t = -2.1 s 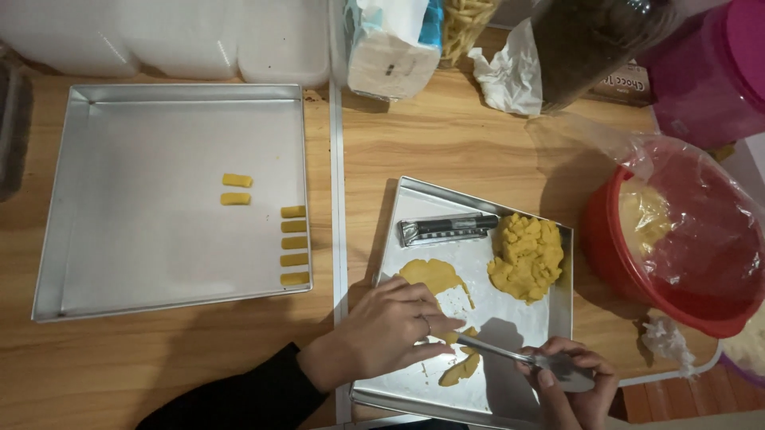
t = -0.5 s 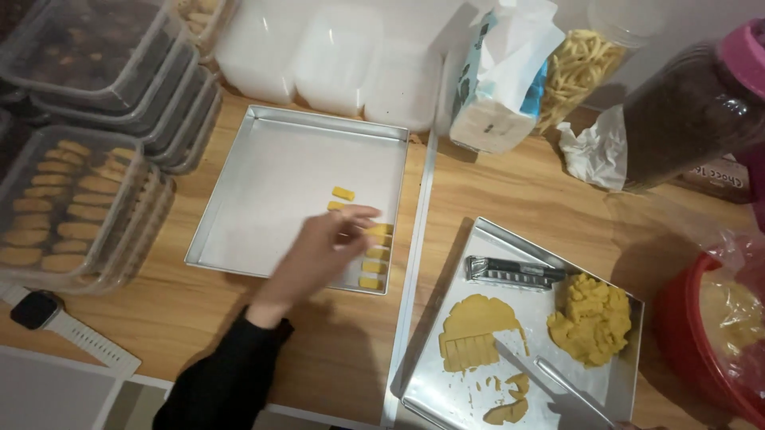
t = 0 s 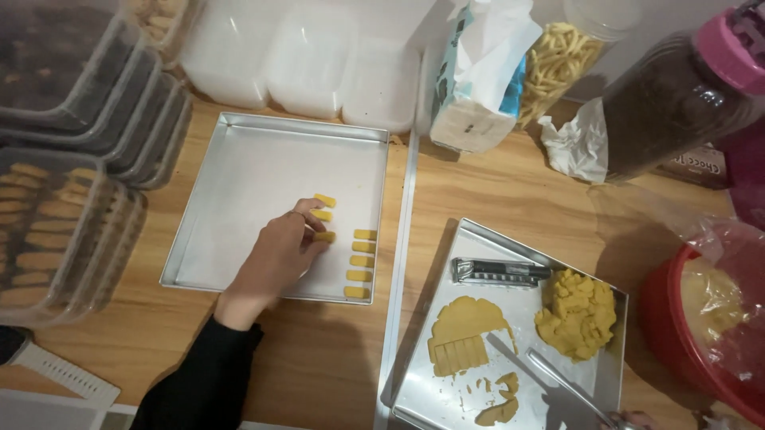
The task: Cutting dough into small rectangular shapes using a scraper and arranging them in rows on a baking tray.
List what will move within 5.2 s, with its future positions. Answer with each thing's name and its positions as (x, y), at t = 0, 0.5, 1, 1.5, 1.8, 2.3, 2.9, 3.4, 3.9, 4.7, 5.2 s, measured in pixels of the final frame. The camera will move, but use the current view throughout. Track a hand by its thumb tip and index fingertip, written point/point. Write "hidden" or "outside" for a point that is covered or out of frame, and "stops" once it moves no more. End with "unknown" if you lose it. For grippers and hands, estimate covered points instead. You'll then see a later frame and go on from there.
metal scraper knife: hidden (599, 407) (567, 415) (570, 429) outside outside outside outside outside outside outside
left hand: (328, 245)/(324, 222) (320, 239)/(324, 222) (420, 264)/(485, 290) (482, 311)/(503, 308) (486, 352)/(491, 339) (469, 356)/(480, 342) (463, 350)/(478, 344) (463, 352)/(481, 342) (461, 352)/(484, 339) (456, 351)/(482, 337) (455, 347)/(478, 326)

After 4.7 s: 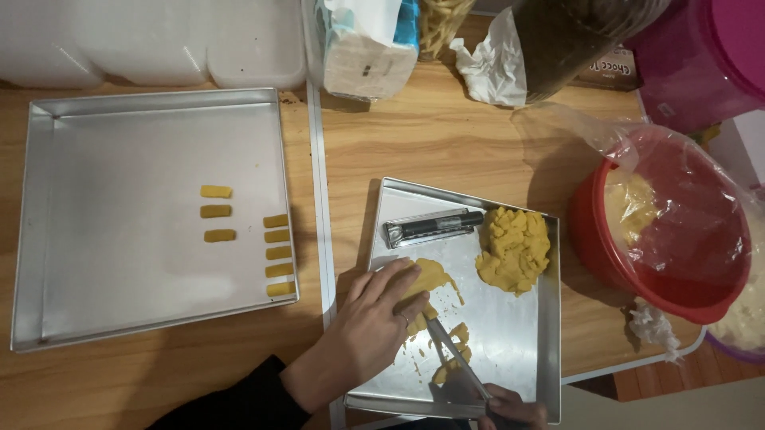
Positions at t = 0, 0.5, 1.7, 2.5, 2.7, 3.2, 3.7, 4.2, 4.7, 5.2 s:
metal scraper knife: (470, 374) (472, 372) (473, 370) (475, 370) (475, 364) (503, 358) (513, 362) (511, 358) (516, 343) (515, 337)
small rectangular dough piece: hidden hidden (428, 307) (430, 305) (432, 306) (431, 326) (433, 335) (437, 334) (333, 299) (217, 261)
left hand: (400, 321)/(424, 300) (399, 317)/(419, 289) (384, 317)/(418, 292) (384, 319)/(422, 291) (394, 318)/(428, 289) (432, 350)/(438, 317) (428, 352)/(440, 329) (426, 349)/(440, 332) (260, 268)/(267, 253) (227, 265)/(212, 250)
right hand: (490, 401)/(472, 398) (486, 390)/(466, 390) (483, 397)/outside (481, 392)/(500, 429) (493, 395)/outside (525, 384)/(567, 379) (521, 380)/(565, 376) (525, 379)/(570, 371) (555, 364)/(571, 357) (540, 359)/(557, 358)

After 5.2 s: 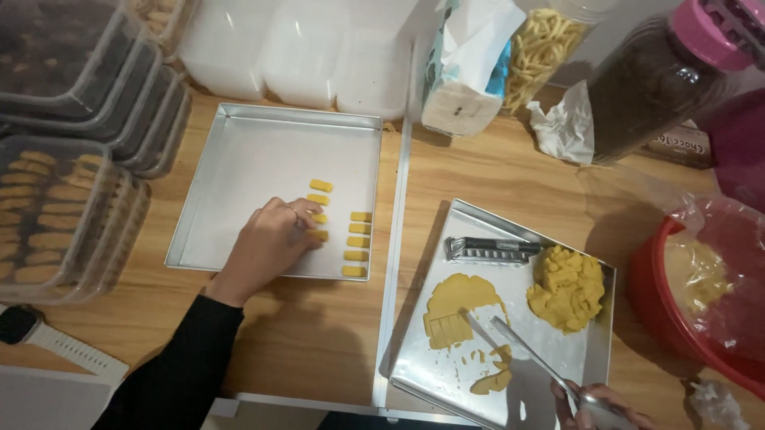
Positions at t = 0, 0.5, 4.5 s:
metal scraper knife: (559, 380) (557, 403) (489, 413)
small rectangular dough piece: hidden (472, 325) (479, 312)
left hand: (321, 242)/(314, 226) (373, 244)/(374, 223) (454, 322)/(477, 304)
right hand: (584, 408)/(603, 410) outside outside

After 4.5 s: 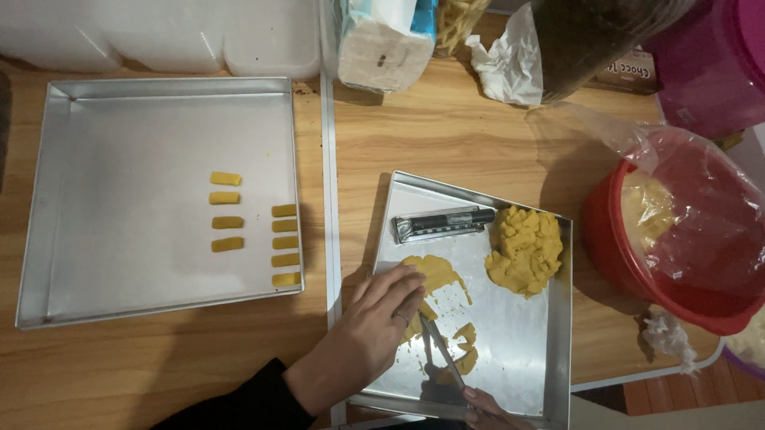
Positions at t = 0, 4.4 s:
small rectangular dough piece: (427, 311) (231, 267)
left hand: (404, 317)/(426, 292) (319, 303)/(330, 287)

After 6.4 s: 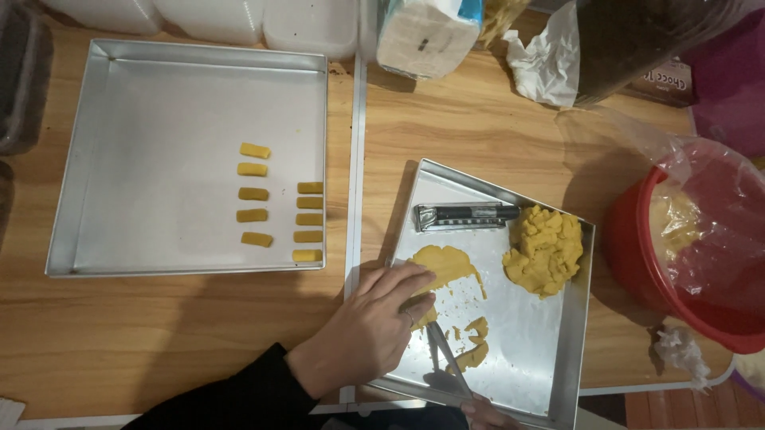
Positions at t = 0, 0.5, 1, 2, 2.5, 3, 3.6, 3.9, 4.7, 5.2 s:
metal scraper knife: hidden hidden (453, 372) (451, 371) (450, 367) (446, 362) (447, 362) (450, 363) (502, 362) (529, 377)
small rectangular dough piece: (429, 314) (429, 314) (429, 314) (435, 301) (435, 299) (436, 298) (438, 298) (444, 306) (466, 372) (497, 415)
left hand: (410, 319)/(429, 307) (410, 311)/(433, 295) (395, 310)/(435, 283) (392, 312)/(437, 282) (388, 315)/(440, 277) (393, 316)/(439, 285) (398, 318)/(432, 298) (412, 332)/(447, 292) (475, 381)/(482, 350) (492, 411)/(506, 388)

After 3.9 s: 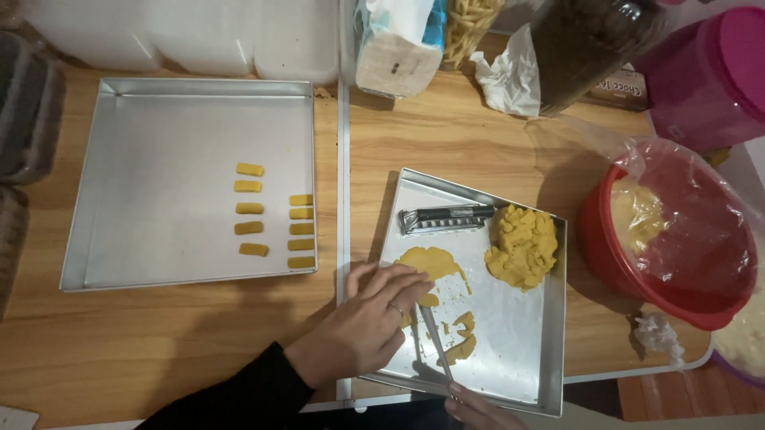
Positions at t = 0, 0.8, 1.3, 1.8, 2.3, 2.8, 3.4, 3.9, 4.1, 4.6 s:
metal scraper knife: (445, 364) (497, 364) (518, 371) (583, 392) outside outside (565, 412) (571, 359) (556, 326) (539, 291)
small rectangular dough piece: (428, 300) (454, 368) (487, 413) (501, 426) outside outside outside (517, 395) (514, 352) (500, 311)
left hand: (401, 327)/(432, 288) (457, 362)/(463, 336) (475, 390)/(486, 367) (489, 403)/(489, 368) outside/(496, 381) outside/(500, 386) (490, 398)/(482, 362) (496, 357)/(491, 313) (497, 334)/(491, 296) (478, 306)/(483, 277)
right hand: outside/(446, 399) (526, 425)/(510, 400) outside (505, 411)/(521, 379) outside/(513, 427) outside (489, 413)/(501, 401) (501, 368)/(509, 354) (494, 339)/(501, 325) (480, 315)/(486, 294)

